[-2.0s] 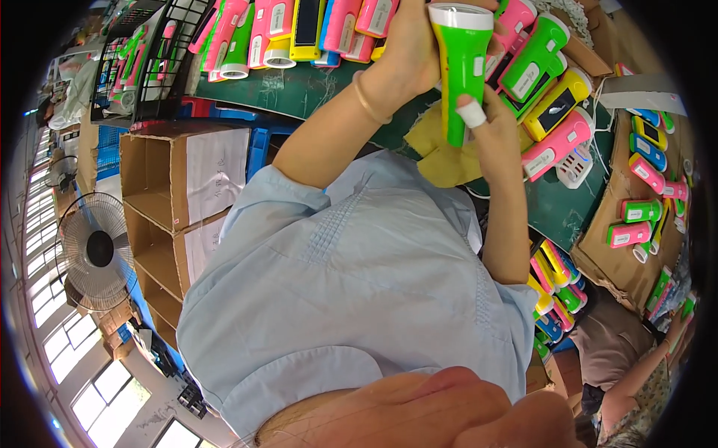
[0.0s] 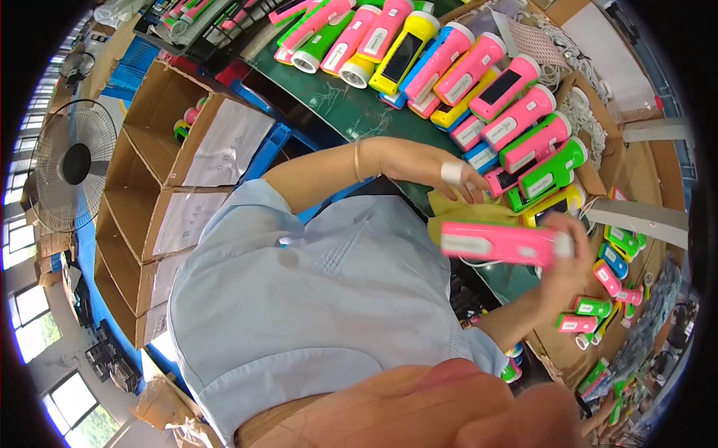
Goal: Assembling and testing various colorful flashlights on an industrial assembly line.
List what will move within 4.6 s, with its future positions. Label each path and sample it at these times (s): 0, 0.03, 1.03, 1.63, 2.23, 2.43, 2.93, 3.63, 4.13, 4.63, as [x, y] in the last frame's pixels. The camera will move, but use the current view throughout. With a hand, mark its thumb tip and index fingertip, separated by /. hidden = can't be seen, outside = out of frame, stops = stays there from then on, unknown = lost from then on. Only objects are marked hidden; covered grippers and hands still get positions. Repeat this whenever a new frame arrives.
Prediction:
pink and green flashlight: [505, 243] [486, 242] [511, 167] [509, 153] [472, 134] [479, 142] [491, 152] [489, 166] [493, 157] [502, 189]
white charging cable: [480, 264] [483, 262] [475, 262] [475, 259] [513, 238] [514, 257] [473, 262] [485, 260] stops
left hand: [464, 172]/[488, 193] [465, 198]/[488, 202] [534, 164]/[536, 148] [529, 124]/[537, 133] [473, 80]/[519, 115] [484, 90]/[525, 126] [518, 151]/[517, 149] [505, 197]/[509, 149] [505, 179]/[506, 125] [489, 209]/[518, 170]
right hand: [571, 270]/[562, 264] [544, 239]/[539, 233] [527, 227]/[530, 211] [516, 185]/[521, 172] [443, 252]/[441, 235] [471, 187]/[504, 177] [504, 208]/[492, 202] [517, 183]/[512, 187] [524, 207]/[519, 198] [540, 174]/[531, 167]

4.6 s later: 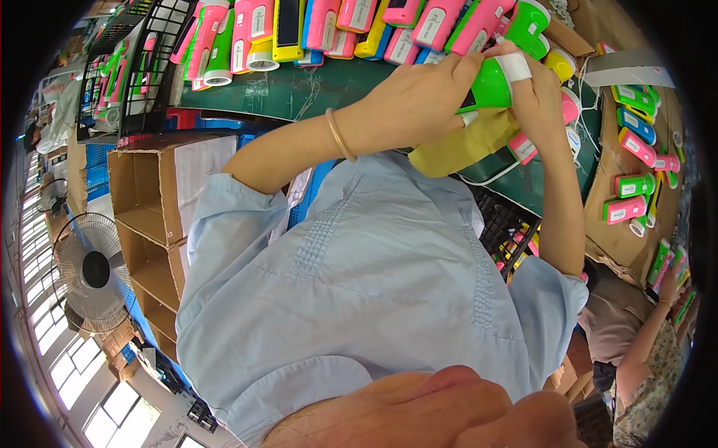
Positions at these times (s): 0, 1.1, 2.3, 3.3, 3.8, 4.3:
pink and green flashlight: [471, 90] [473, 102] [112, 83] stops
yellow and green flashlight: hidden hidden hidden outside [485, 120] [440, 89]
left hand: [467, 119]/[476, 60] [486, 131]/[482, 84] unknown
right hand: [504, 53]/[493, 52] [451, 90]/[488, 67] [528, 114]/[523, 106] [508, 87]/[516, 66] [535, 98]/[527, 88] [475, 123]/[475, 108]

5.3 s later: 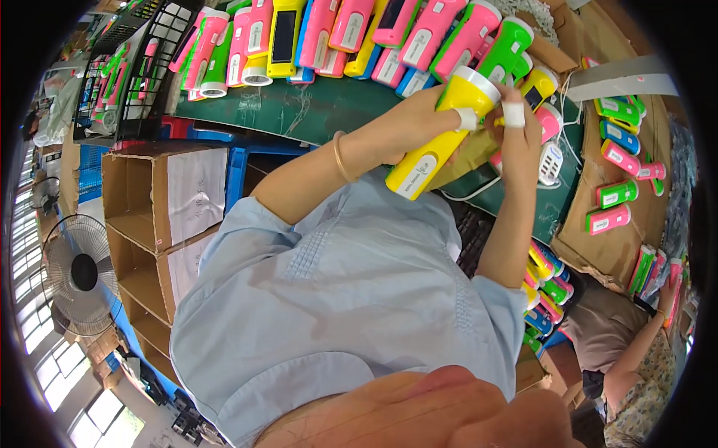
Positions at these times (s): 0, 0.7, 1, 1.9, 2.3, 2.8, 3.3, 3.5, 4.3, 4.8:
yellow and green flashlight: [444, 134] [426, 160] [429, 134] [410, 29] [423, 66] [419, 66] [398, 66] [420, 69] [425, 90] [421, 75]
white charging cable: [462, 198] [466, 195] [464, 195] [465, 197] [455, 197] [460, 192] [500, 162] [496, 163] [463, 191] [461, 193]
left hand: [469, 116]/[470, 114] [456, 159]/[450, 134] [460, 125]/[459, 114] [443, 4]/outside [436, 29]/[454, 34] outside/[445, 18] [340, 25]/[430, 25] [397, 18]/[448, 44] [446, 113]/[433, 57] [435, 103]/[406, 42]
right hand: [503, 95]/[484, 91] [457, 98]/[452, 100] [474, 88]/[475, 84] [491, 114]/[488, 107] [470, 92]/[466, 80] [435, 159]/[434, 142] [391, 125]/[432, 90] [415, 118]/[434, 104] [464, 97]/[457, 105] [444, 93]/[449, 100]

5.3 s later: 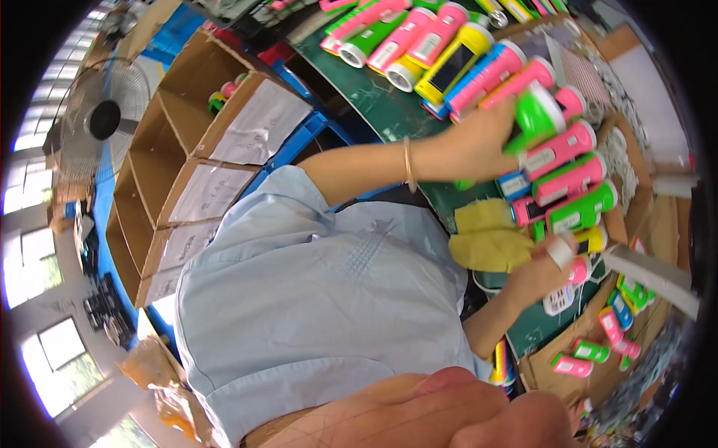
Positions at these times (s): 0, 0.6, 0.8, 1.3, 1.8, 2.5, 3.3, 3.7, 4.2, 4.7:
yellow and green flashlight: [510, 137] [405, 19] outside outside stops
yellow and green flashlight: hidden hidden hidden [516, 6] outside [548, 22] [532, 224] [481, 246] [494, 239] [520, 223]
white charging cable: [487, 289] [496, 292] [495, 290] [491, 292] [488, 289] [497, 290] [507, 296] [495, 292] [496, 292] [488, 290]
left hand: [513, 135]/[509, 87] outside outside [498, 3]/[505, 6] outside [540, 6]/outside [500, 204]/[527, 190] [493, 264]/[516, 245] [503, 264]/[509, 236] [552, 218]/[549, 225]
right hand: [564, 246]/[556, 238] [563, 272]/[583, 259] [551, 264]/[557, 245] [542, 260]/[542, 245] [538, 249]/[536, 235] [557, 250]/[554, 228] [546, 255]/[593, 242] [537, 237]/[536, 225] [554, 222]/[543, 215] [540, 248]/[533, 235]

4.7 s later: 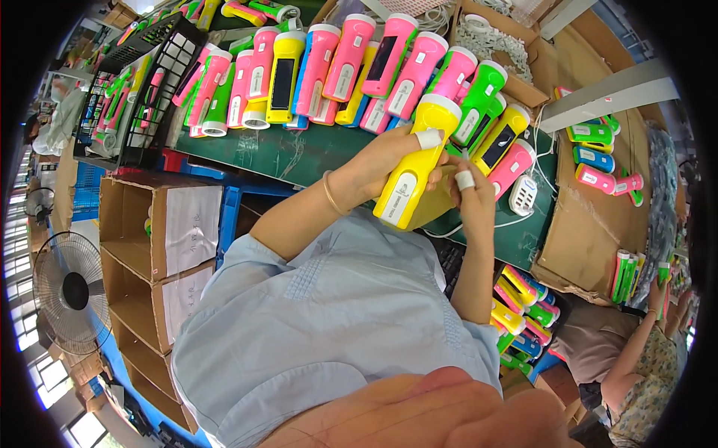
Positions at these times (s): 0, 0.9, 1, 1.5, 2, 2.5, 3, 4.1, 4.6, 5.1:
yellow and green flashlight: [416, 161] [480, 255] [538, 287] [503, 337] hidden hidden hidden hidden hidden hidden
pink and yellow flashlight: hidden hidden hidden hidden hidden hidden hidden [393, 177] [413, 162] [399, 100]
white charging cable: [442, 235] [479, 216] [479, 216] [479, 216] [479, 216] [479, 216] [479, 216] [440, 233] stops
left hand: [437, 134]/[446, 142] [459, 260]/[466, 235] [455, 254]/[470, 239] [440, 224]/[453, 220] [413, 123]/[424, 112] [252, 20]/[265, 2] [259, 3]/outside [408, 153]/[425, 160] [424, 140]/[435, 135] [417, 66]/[389, 44]
right hand: [462, 166]/[448, 161] [525, 239]/[529, 228] [569, 296]/[568, 293] [534, 332]/[536, 343] [561, 323]/[565, 326] [546, 255]/[547, 254] [521, 217]/[519, 213] [444, 157]/[457, 150] [446, 187]/[439, 184] [467, 159]/[464, 151]

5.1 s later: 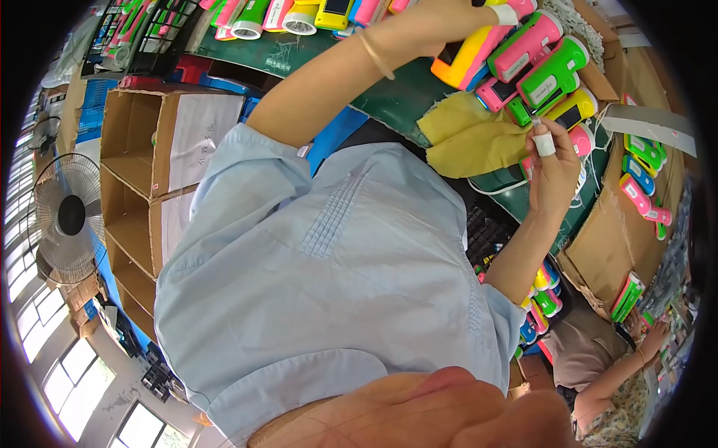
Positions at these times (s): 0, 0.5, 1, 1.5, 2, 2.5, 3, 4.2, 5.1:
pink and yellow flashlight: [480, 39] [507, 66] [560, 85] [554, 130] [513, 86] [523, 96] [526, 94] [606, 179] [649, 278]
white charging cable: [491, 192] [494, 192] [538, 162] [538, 177] [487, 191] [493, 190] [488, 190] [499, 188] [502, 184]
left hand: [513, 13]/outside [523, 39]/[524, 44] [482, 2]/[528, 36] [474, 144]/[517, 98] [496, 103]/[494, 85] [498, 125]/[499, 72] [510, 118]/[494, 64] [561, 65]/[555, 72] outside
right hand: [537, 124]/[534, 115] [520, 108]/[522, 100] [462, 156]/[473, 127] [436, 136]/[475, 102] [514, 146]/[499, 152] [514, 113]/[510, 123] [515, 103]/[513, 111] [598, 201]/[588, 173] [561, 144]/[554, 133]

